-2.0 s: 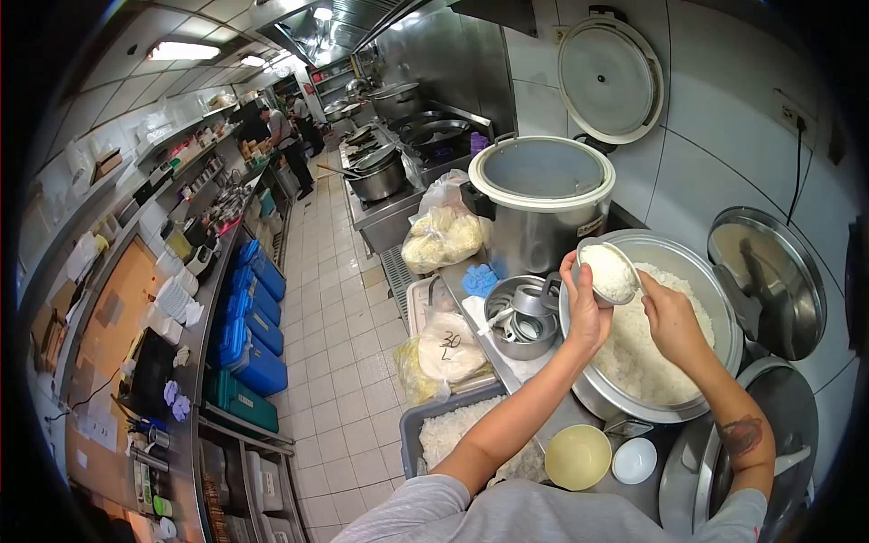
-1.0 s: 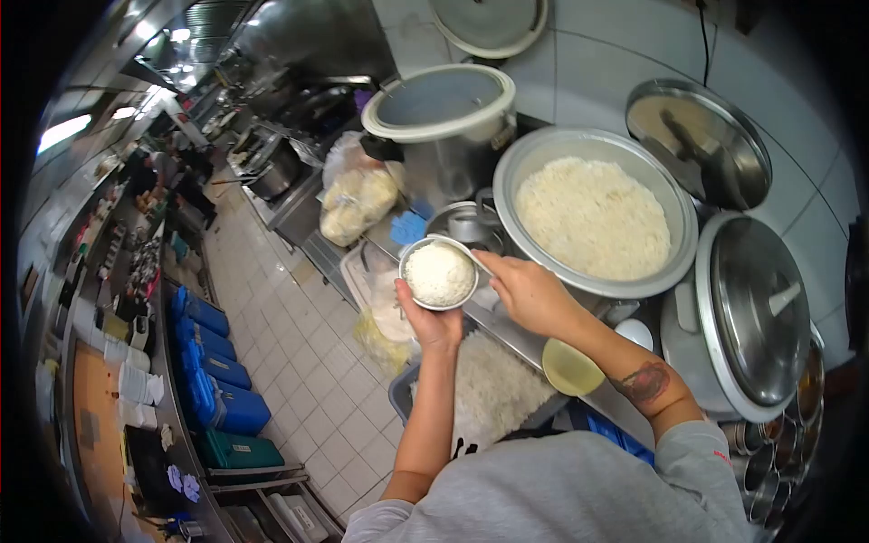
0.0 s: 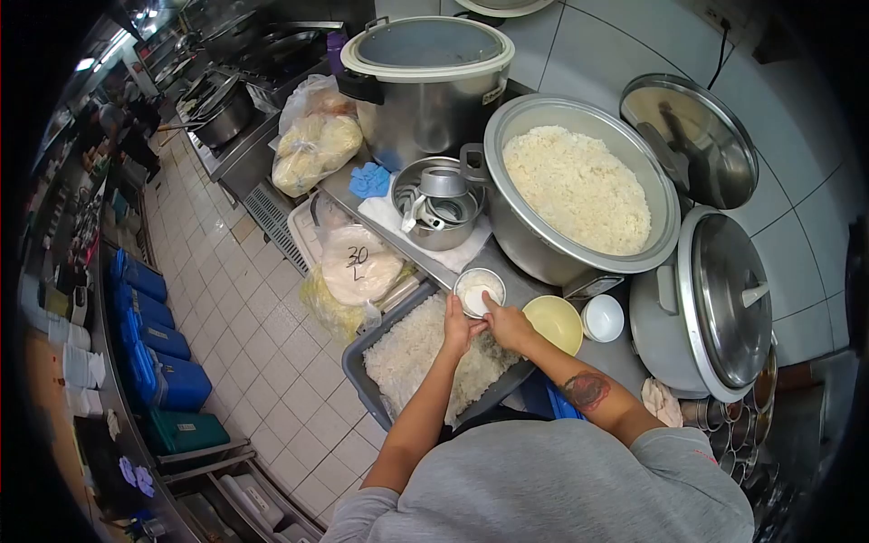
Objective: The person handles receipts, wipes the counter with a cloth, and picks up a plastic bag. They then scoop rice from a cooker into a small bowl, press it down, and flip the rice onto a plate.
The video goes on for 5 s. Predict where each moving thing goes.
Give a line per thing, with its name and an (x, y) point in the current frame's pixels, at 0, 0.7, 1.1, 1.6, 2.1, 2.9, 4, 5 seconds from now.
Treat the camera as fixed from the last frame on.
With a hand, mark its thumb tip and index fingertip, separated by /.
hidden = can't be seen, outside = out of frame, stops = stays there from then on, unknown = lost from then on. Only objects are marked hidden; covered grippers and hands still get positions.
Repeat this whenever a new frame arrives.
left hand: (454, 295)/(461, 289) (452, 294)/(460, 288) (454, 278)/(457, 286) (452, 286)/(460, 289) (456, 293)/(462, 304) (458, 284)/(461, 293) (462, 290)/(474, 298) (459, 291)/(478, 304)
right hand: (486, 316)/(486, 293) (486, 300)/(483, 282) (490, 298)/(490, 281) (479, 299)/(480, 281) (496, 308)/(502, 290) (491, 315)/(506, 295) (496, 309)/(506, 288) (490, 305)/(485, 286)

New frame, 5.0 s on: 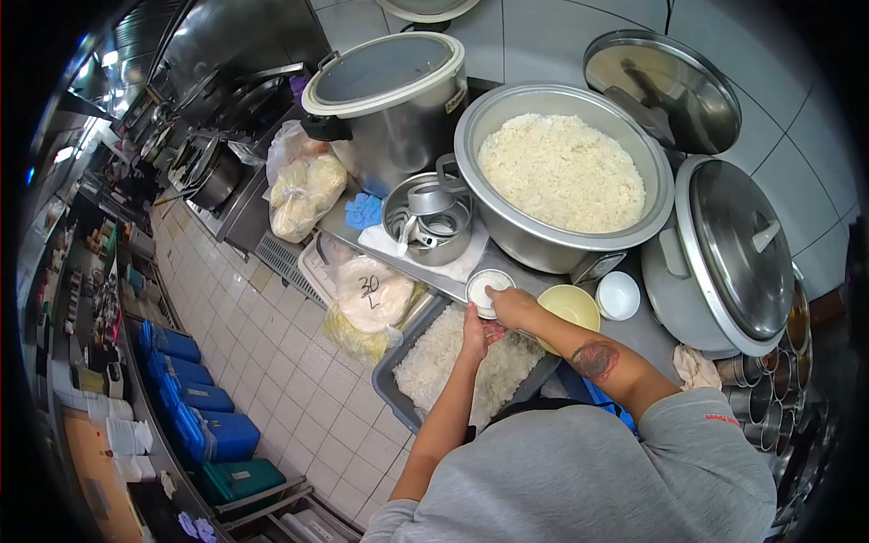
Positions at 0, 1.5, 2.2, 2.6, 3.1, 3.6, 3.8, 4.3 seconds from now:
small metal rice bowl: (490, 292) (492, 294) (491, 291) (491, 291) (491, 291) (492, 313) (474, 363) (452, 474)
white plastic rice paddle: (489, 295) (467, 219) stops
steel rice cooker lid with black handle: (661, 94) (661, 94) (662, 91) (674, 68) (595, 127) (567, 161) (561, 160) (559, 230)
left hand: (468, 300)/(490, 308) (465, 301)/(484, 308) (469, 305)/(473, 302) (469, 317)/(468, 322) (518, 321)/(488, 268) (510, 337)/(480, 290) (501, 381)/(453, 352) (488, 500)/(422, 501)
right hand: (498, 309)/(490, 290) (436, 241)/(436, 236) (638, 128)/(638, 100) (648, 83)/(653, 60) (584, 73)/(569, 56) (547, 109)/(524, 98) (545, 105)/(522, 95) (454, 210)/(400, 196)

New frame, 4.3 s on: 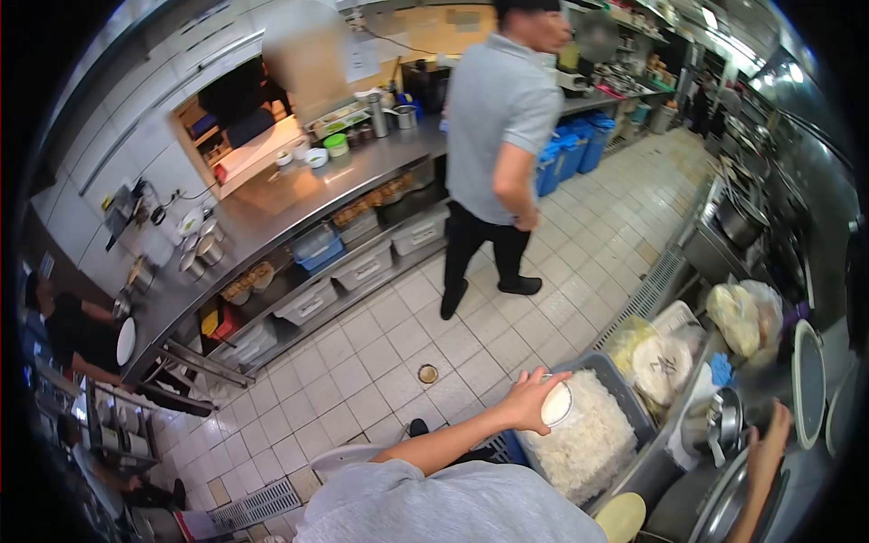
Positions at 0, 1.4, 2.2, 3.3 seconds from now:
small metal rice bowl: (554, 403) (260, 244) (123, 318) (123, 340)
left hand: (542, 430)/(569, 374) (188, 279)/(183, 284) (143, 364)/(139, 371) (159, 390)/(161, 402)
right hand: (760, 434)/(779, 401) (254, 212)/(239, 234) (114, 306)/(118, 316) (123, 341)/(115, 338)

